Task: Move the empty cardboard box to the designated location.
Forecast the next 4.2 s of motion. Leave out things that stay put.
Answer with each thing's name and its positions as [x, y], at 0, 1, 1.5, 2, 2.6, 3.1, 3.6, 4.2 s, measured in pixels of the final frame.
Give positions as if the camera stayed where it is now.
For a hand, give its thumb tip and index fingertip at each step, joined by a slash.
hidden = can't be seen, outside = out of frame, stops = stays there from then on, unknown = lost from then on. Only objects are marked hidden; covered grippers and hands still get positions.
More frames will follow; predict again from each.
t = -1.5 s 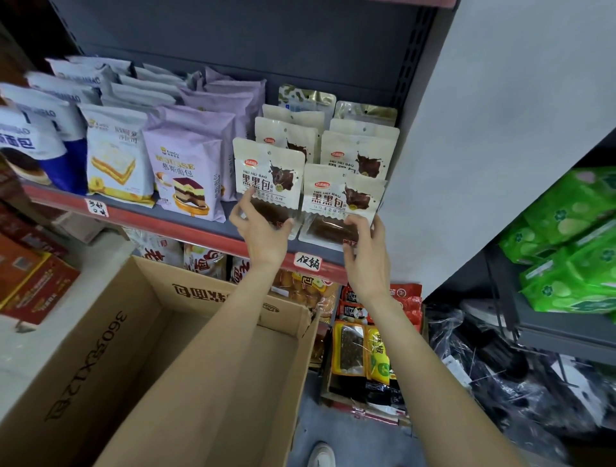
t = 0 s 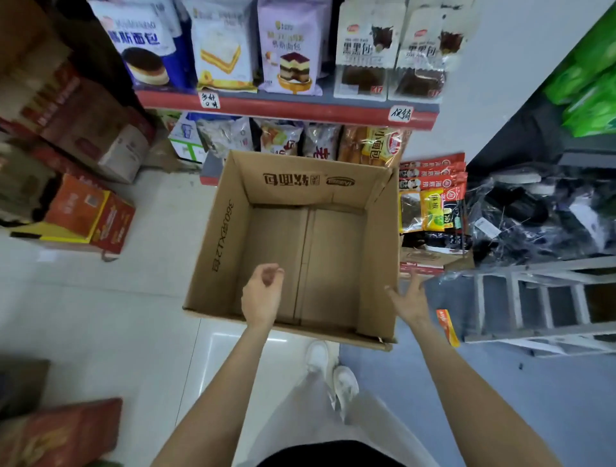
empty brown cardboard box: [300, 248] [221, 289] [92, 331] [63, 245] [66, 118] [91, 43] outside [163, 20]
left hand: [280, 269]/[279, 267] [228, 404]/[193, 395] [102, 391]/[75, 416] outside outside [18, 42]/[16, 42] [76, 7]/outside [141, 42]/[147, 56]
right hand: [386, 287]/[410, 272] [297, 354]/[308, 306] [121, 345]/[137, 293] [68, 262]/[94, 231] [42, 114]/[75, 103] [54, 52]/[85, 45] [102, 17]/[125, 14] [163, 34]/[180, 24]

